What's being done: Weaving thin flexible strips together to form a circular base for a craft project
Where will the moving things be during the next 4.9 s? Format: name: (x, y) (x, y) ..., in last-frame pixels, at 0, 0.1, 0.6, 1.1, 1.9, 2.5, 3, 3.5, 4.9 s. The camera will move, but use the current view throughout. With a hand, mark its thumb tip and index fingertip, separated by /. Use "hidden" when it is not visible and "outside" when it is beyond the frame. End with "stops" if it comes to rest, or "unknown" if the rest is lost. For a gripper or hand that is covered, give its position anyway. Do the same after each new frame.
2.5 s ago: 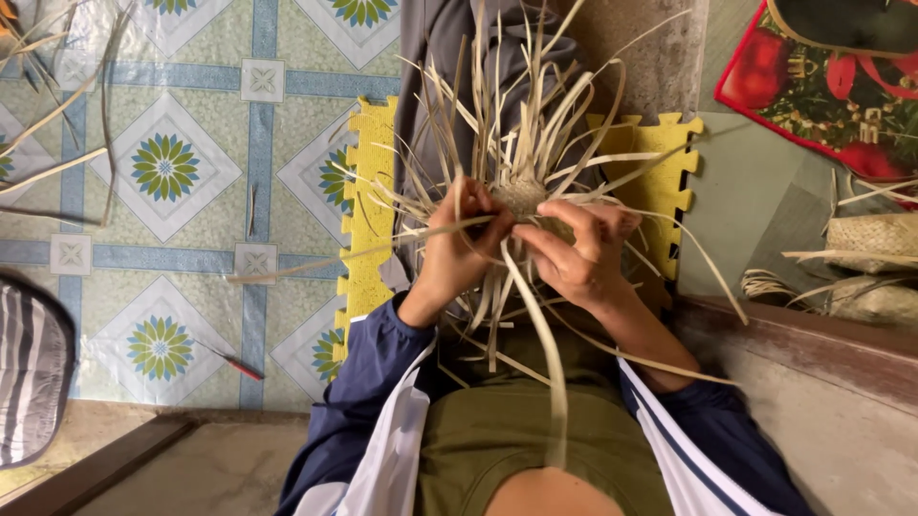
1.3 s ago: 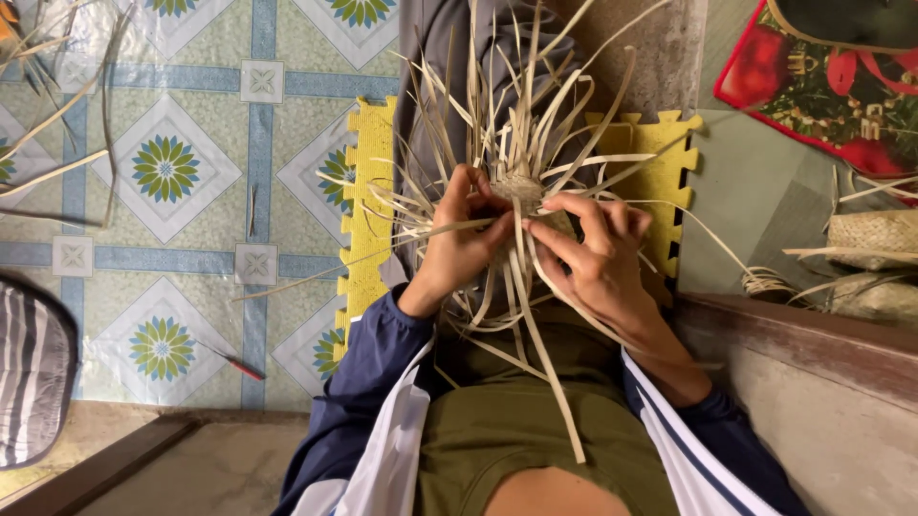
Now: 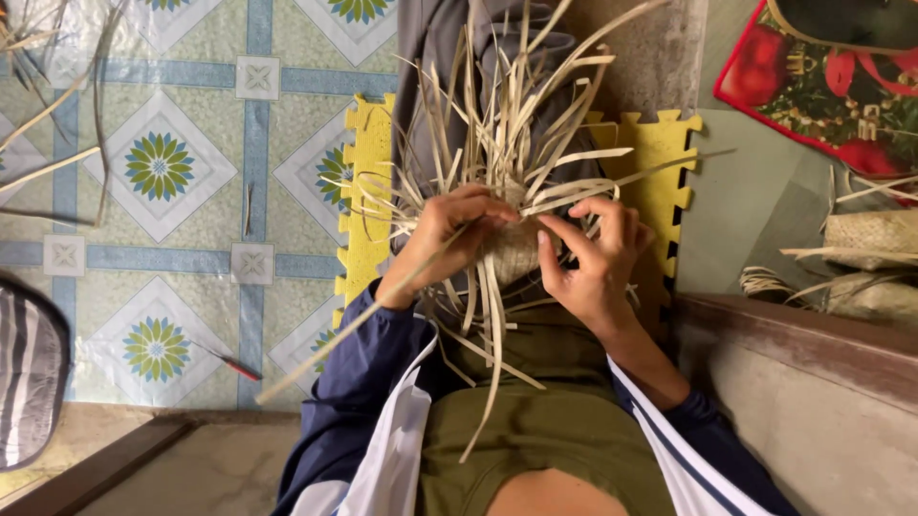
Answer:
partly woven straw basket with loose strips: (511, 222) (512, 222) (519, 214) (514, 208) (508, 204) (500, 206) (499, 208) (501, 205) (513, 212)
left hand: (506, 221)/(520, 219) (504, 224)/(522, 225) (519, 238)/(522, 230) (532, 230)/(528, 217) (499, 214)/(493, 208) (493, 222)/(480, 211) (498, 213)/(470, 197) (511, 235)/(494, 205) (517, 225)/(488, 198)
right hand: (542, 233)/(542, 223) (547, 228)/(548, 220) (574, 255)/(571, 252) (529, 240)/(534, 216) (519, 226)/(513, 208) (502, 210)/(502, 215) (499, 235)/(497, 239) (513, 209)/(510, 213) (515, 242)/(522, 238)

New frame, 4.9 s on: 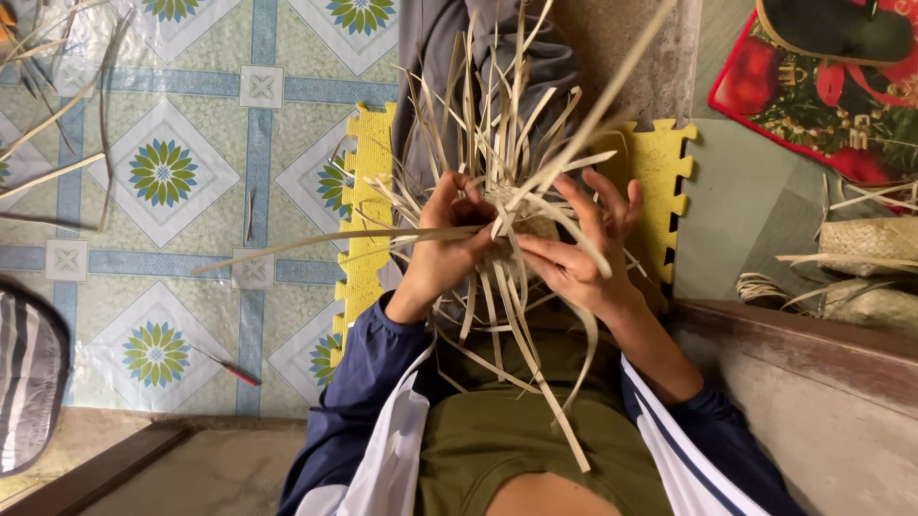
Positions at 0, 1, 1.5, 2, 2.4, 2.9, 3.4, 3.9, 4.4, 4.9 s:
partly woven straw basket with loose strips: (514, 215) (522, 223) (518, 207) (519, 206) (509, 202) (502, 201) (497, 204) (500, 204) (500, 206) (510, 209)
left hand: (518, 227)/(489, 200) (502, 212)/(500, 220) (514, 225)/(533, 219) (527, 224)/(522, 208) (515, 213)/(506, 207) (495, 211)/(493, 210) (486, 213)/(462, 212) (506, 210)/(472, 195) (508, 216)/(476, 199) (518, 229)/(501, 200)
right hand: (516, 245)/(523, 240) (641, 240)/(675, 241) (522, 248)/(527, 242) (523, 215)/(528, 213) (524, 223)/(516, 210) (517, 209)/(507, 198) (494, 217)/(499, 215) (516, 239)/(506, 229) (510, 244)/(508, 246) (519, 210)/(515, 211)

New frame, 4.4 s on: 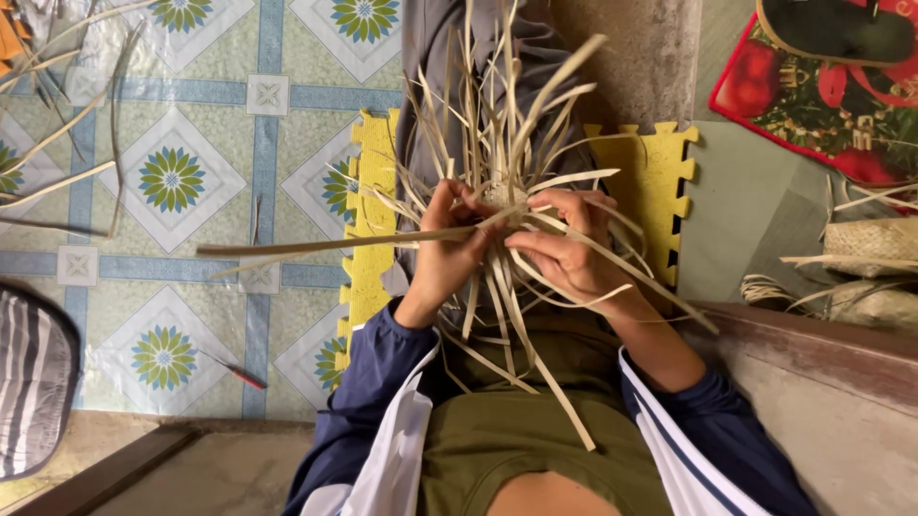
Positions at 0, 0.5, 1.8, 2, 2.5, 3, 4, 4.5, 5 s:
partly woven straw basket with loose strips: (503, 209) (513, 212) (520, 210) (517, 205) (516, 213) (521, 221) (513, 210) stops
left hand: (511, 219)/(479, 202) (521, 232)/(505, 203) (518, 232)/(505, 203) (528, 229)/(515, 189) (515, 216)/(495, 187) (513, 220)/(494, 205) (515, 234)/(517, 212) (517, 228)/(511, 214) (497, 217)/(501, 217)
right hand: (513, 246)/(512, 249) (522, 212)/(518, 214) (536, 216)/(536, 219) (529, 212)/(529, 215) (516, 243)/(518, 236) (841, 386)/(774, 285) (527, 227)/(524, 227) (521, 245)/(515, 220) (546, 220)/(545, 217)

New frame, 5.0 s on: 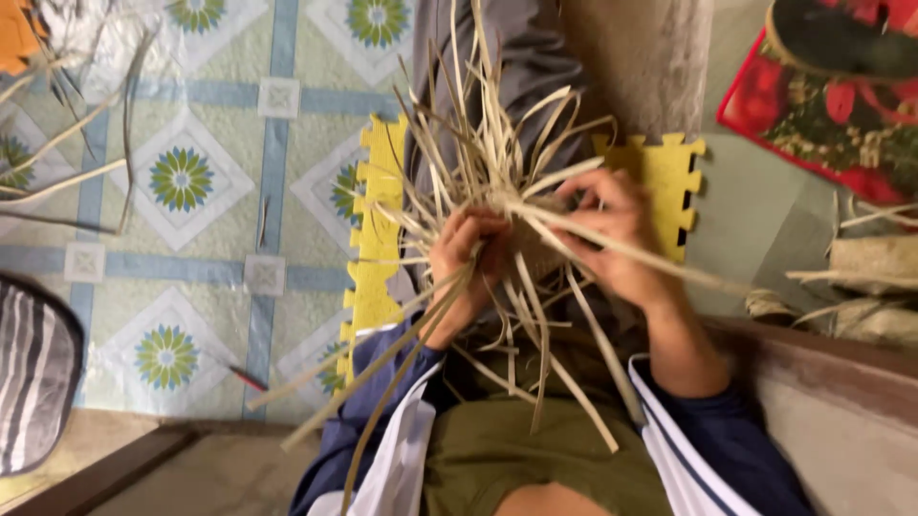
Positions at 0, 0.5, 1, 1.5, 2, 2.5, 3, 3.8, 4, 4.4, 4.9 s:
partly woven straw basket with loose strips: (514, 221) (505, 221) (508, 223) (507, 221) (510, 223) (489, 194) (517, 199) (511, 211) (511, 216) (506, 226) (519, 225)
left hand: (502, 227)/(505, 228) (510, 232)/(507, 234) (515, 235)/(510, 235) (505, 230)/(503, 229) (508, 232)/(499, 224) (498, 217)/(480, 192) (503, 238)/(489, 212) (489, 229)/(484, 204) (499, 231)/(490, 219) (244, 182)/(240, 204) (526, 250)/(512, 238)
right hand: (549, 231)/(549, 229) (509, 211)/(513, 211) (512, 216)/(515, 215) (511, 244)/(511, 246) (524, 242)/(520, 240) (512, 207)/(506, 202) (508, 238)/(520, 214) (499, 234)/(505, 231) (502, 238)/(505, 235) (507, 237)/(511, 237) (508, 241)/(514, 238)

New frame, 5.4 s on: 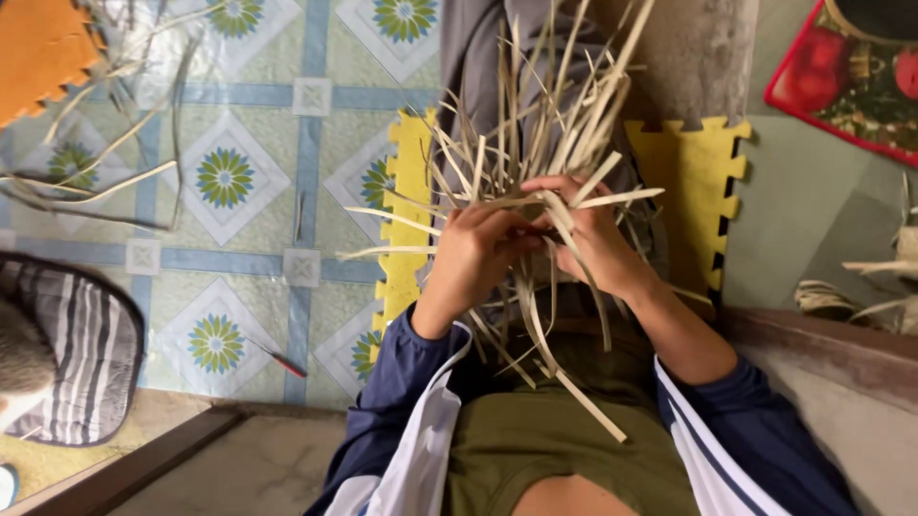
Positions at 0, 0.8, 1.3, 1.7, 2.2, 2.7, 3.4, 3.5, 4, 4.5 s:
left hand: (541, 242)/(530, 224) (539, 244)/(539, 237) (531, 241)/(536, 237) (526, 243)/(531, 235) (552, 249)/(558, 242) (544, 254)/(554, 242) (543, 239)/(547, 232) (543, 240)/(549, 232) (544, 250)/(546, 230) (537, 244)/(534, 240)
right hand: (526, 240)/(532, 228) (549, 238)/(550, 230) (536, 242)/(544, 244) (545, 241)/(549, 232) (542, 217)/(556, 220) (547, 232)/(559, 225) (549, 249)/(571, 247) (552, 249)/(569, 243) (542, 245)/(551, 245) (540, 241)/(551, 242)

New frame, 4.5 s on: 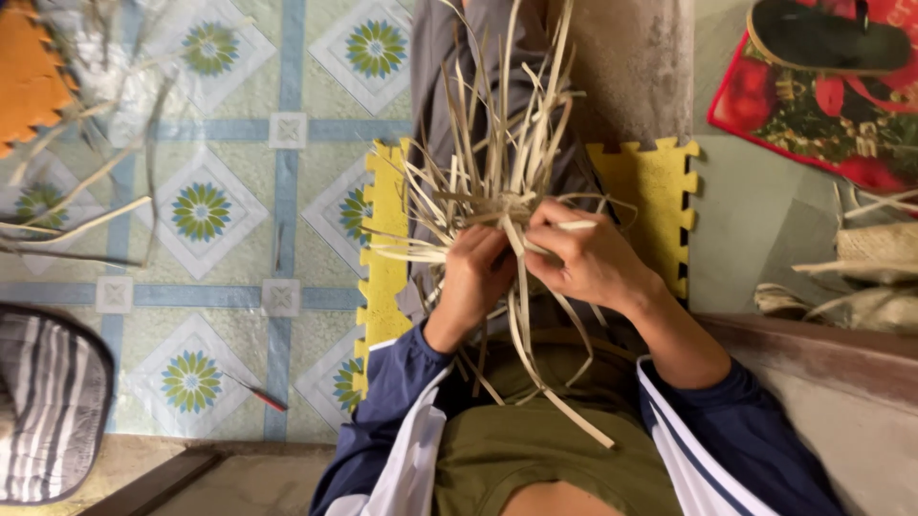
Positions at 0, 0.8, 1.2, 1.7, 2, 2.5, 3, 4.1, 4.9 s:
left hand: (516, 250)/(513, 247) (511, 241)/(503, 251) (502, 247)/(501, 241) (497, 246)/(493, 250) (503, 244)/(503, 248) (501, 246)/(483, 239) (516, 248)/(502, 245) (523, 239)/(513, 220) (523, 234)/(514, 210)
right hand: (519, 248)/(530, 249) (516, 236)/(514, 231) (511, 239)/(508, 238) (544, 245)/(539, 243) (508, 237)/(510, 227) (500, 259)/(508, 259) (518, 241)/(522, 239) (525, 255)/(530, 259) (526, 224)/(525, 215)

